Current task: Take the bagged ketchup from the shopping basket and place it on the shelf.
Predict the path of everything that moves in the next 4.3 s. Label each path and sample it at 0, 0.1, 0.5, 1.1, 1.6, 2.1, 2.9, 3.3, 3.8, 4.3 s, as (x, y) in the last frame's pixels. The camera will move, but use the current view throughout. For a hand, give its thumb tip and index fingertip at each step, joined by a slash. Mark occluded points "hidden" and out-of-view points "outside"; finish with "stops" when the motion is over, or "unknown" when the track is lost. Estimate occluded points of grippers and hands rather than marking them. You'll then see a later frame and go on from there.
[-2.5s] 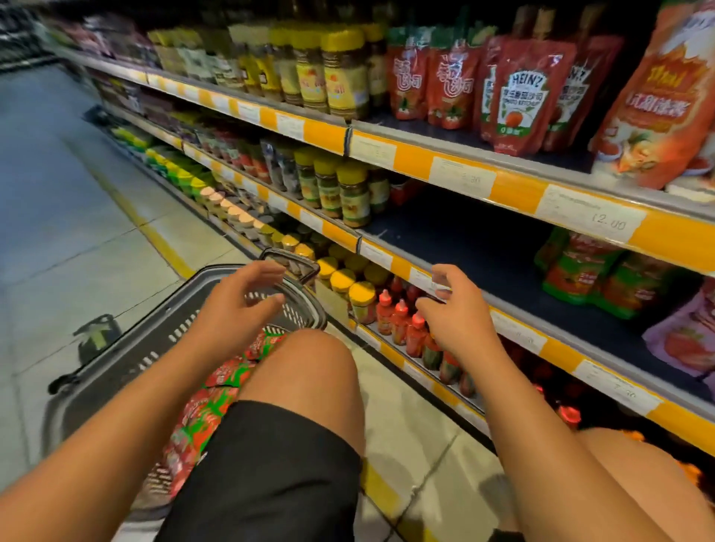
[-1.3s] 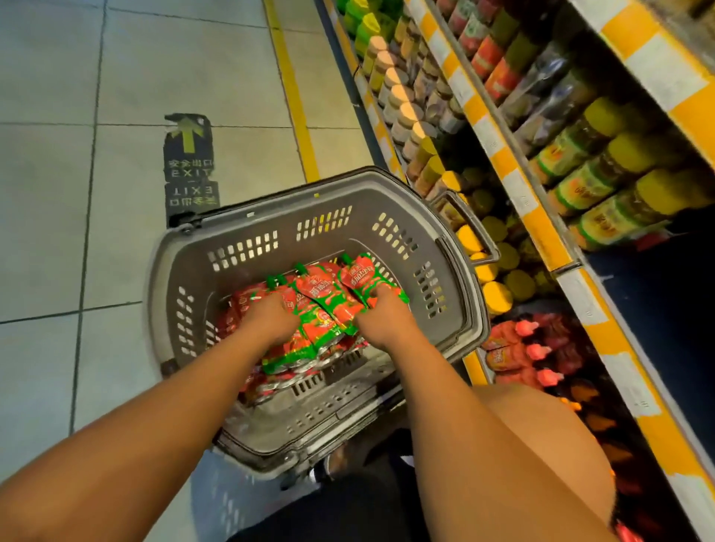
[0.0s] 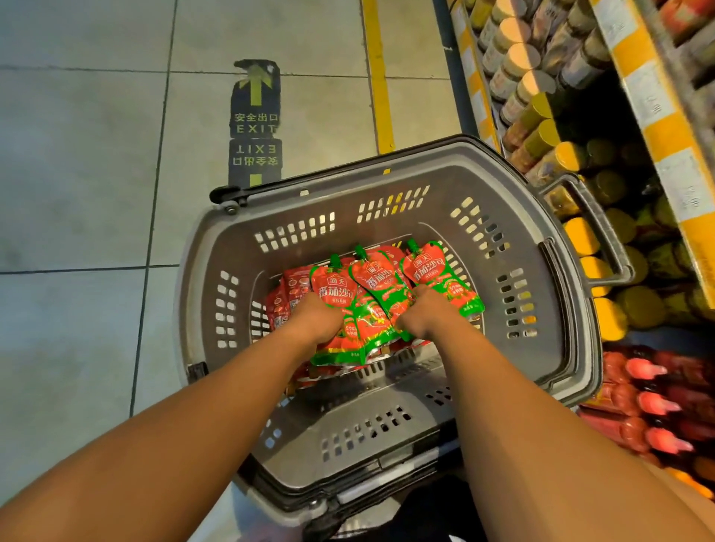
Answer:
red and green ketchup pouch: (336, 307) (337, 307) (336, 307) (342, 306) (374, 308) (453, 305) outside outside outside outside
red and green ketchup pouch: (382, 286) (382, 286) (381, 292) (388, 297) (444, 285) (640, 316) outside outside hidden outside
left hand: (336, 319)/(334, 310) (338, 317)/(336, 307) (341, 315)/(334, 302) (350, 316)/(343, 301) (383, 322)/(367, 302) (456, 335)/(446, 288) outside outside outside outside
right hand: (399, 324)/(411, 301) (399, 321)/(415, 298) (389, 329)/(410, 316) (369, 325)/(398, 320) (434, 303)/(446, 299) (642, 331)/(603, 314) outside outside outside outside

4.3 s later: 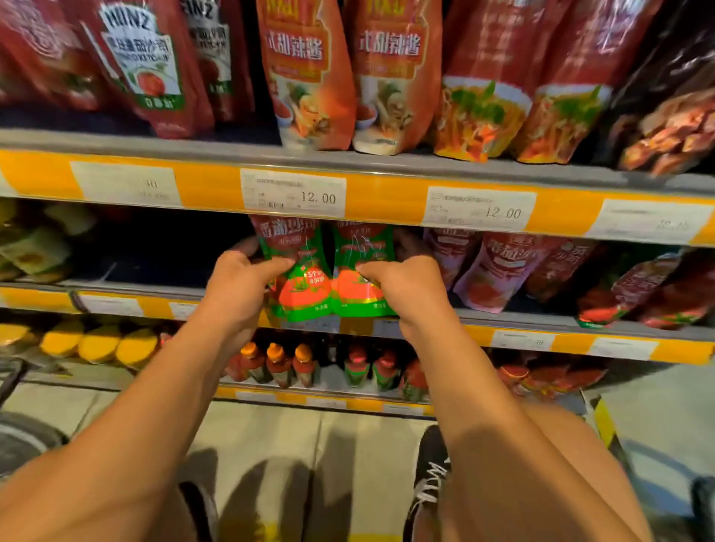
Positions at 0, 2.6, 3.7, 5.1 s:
red and green ketchup pouch: (297, 268) (327, 241) (316, 244) (316, 244)
red and green ketchup pouch: (363, 268) (372, 246) stops
left hand: (292, 263)/(290, 243) (320, 247)/(309, 235) outside/(1, 421) outside
right hand: (354, 266)/(368, 251) (378, 268)/(387, 236) (159, 369)/(157, 337) outside

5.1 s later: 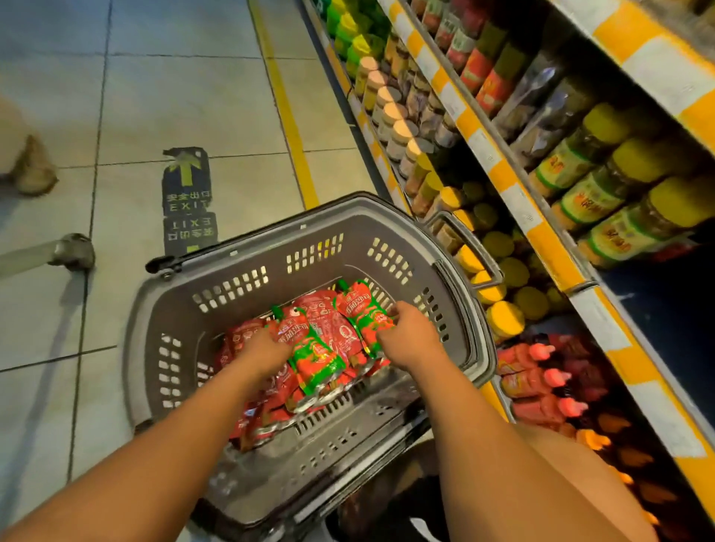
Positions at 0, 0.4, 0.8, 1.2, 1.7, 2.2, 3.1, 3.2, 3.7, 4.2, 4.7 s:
red and green ketchup pouch: (309, 349) (308, 347) (307, 345) (307, 344) (315, 352) (321, 340) (614, 420) (669, 451) outside outside outside
red and green ketchup pouch: (364, 316) (366, 312) (367, 314) (366, 315) (365, 320) (414, 315) outside outside outside outside outside
left hand: (291, 352)/(288, 347) (310, 345)/(294, 350) (312, 355)/(294, 349) (313, 352)/(299, 344) (316, 355)/(313, 355) (323, 339)/(330, 334) (608, 433)/(599, 402) (659, 462)/(650, 429) outside outside outside
right hand: (381, 330)/(387, 318) (373, 332)/(381, 320) (370, 335)/(387, 321) (374, 342)/(384, 331) (364, 329)/(383, 330) (419, 309)/(428, 324) outside outside outside outside outside

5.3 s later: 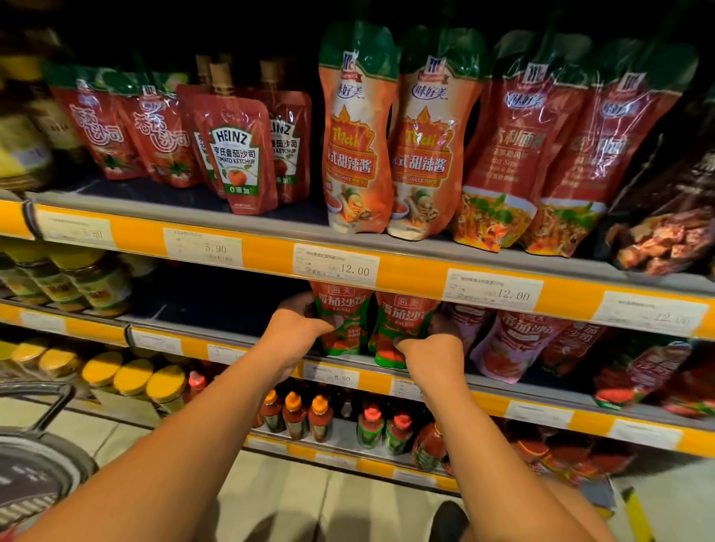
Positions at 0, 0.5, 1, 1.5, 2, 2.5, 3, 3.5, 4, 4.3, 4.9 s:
red and green ketchup pouch: (341, 316) (344, 317) (352, 318) (359, 312) stops
left hand: (343, 322)/(340, 299) (336, 329)/(332, 303) (344, 330)/(341, 304) (302, 337)/(303, 315) (21, 468)/(28, 423) outside outside outside outside outside outside
right hand: (396, 340)/(411, 348) (408, 342)/(416, 344) (415, 342)/(418, 328) (417, 335)/(448, 348) (254, 436)/(256, 408) outside outside outside outside outside outside

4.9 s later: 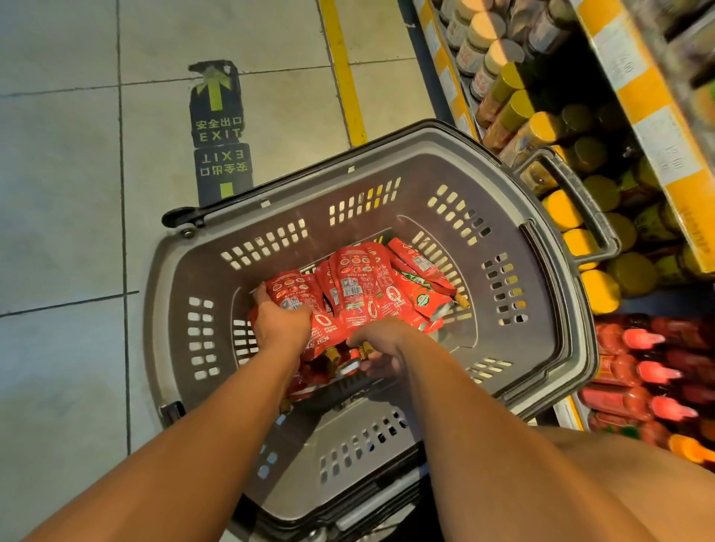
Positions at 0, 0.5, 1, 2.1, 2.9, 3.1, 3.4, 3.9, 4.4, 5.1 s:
red Heinz ketchup pouch: (305, 311) (323, 300) (296, 284) (412, 302) outside outside outside outside outside outside
red Heinz ketchup pouch: (366, 288) (371, 276) (366, 264) (523, 310) outside outside outside outside outside outside
left hand: (309, 302)/(266, 287) (317, 305)/(315, 282) (308, 286)/(297, 282) (416, 283)/(394, 274) outside outside outside outside outside outside
right hand: (347, 345)/(357, 343) (387, 313)/(396, 296) (378, 277)/(379, 279) (648, 326)/(647, 366) outside outside outside outside outside outside

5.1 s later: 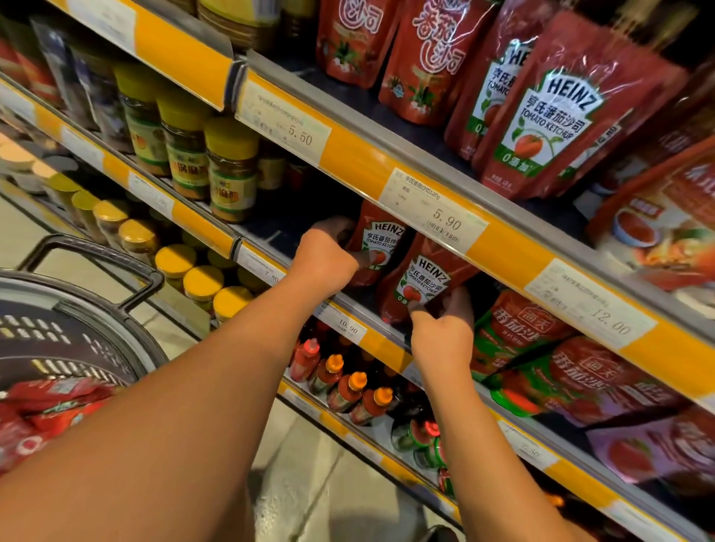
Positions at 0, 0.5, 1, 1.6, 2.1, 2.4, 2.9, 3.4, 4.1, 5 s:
red Heinz ketchup pouch: (377, 245) (387, 249) (388, 245) (406, 227) (417, 222) (418, 224) (416, 228) (411, 237) stops
red Heinz ketchup pouch: (422, 279) (425, 287) (428, 285) (444, 263) (457, 254) (456, 257) (452, 263) (459, 278) (459, 278) hidden
left hand: (380, 256)/(362, 232) (374, 262)/(359, 234) (382, 273)/(370, 250) (395, 252)/(381, 223) (403, 245)/(395, 216) (402, 244)/(395, 215) (398, 245)/(392, 214) (354, 275)/(349, 258) outside outside
right hand: (414, 296)/(446, 275) (428, 315)/(460, 284) (413, 308)/(435, 295) (439, 298)/(460, 287) (418, 274)/(455, 268) unknown

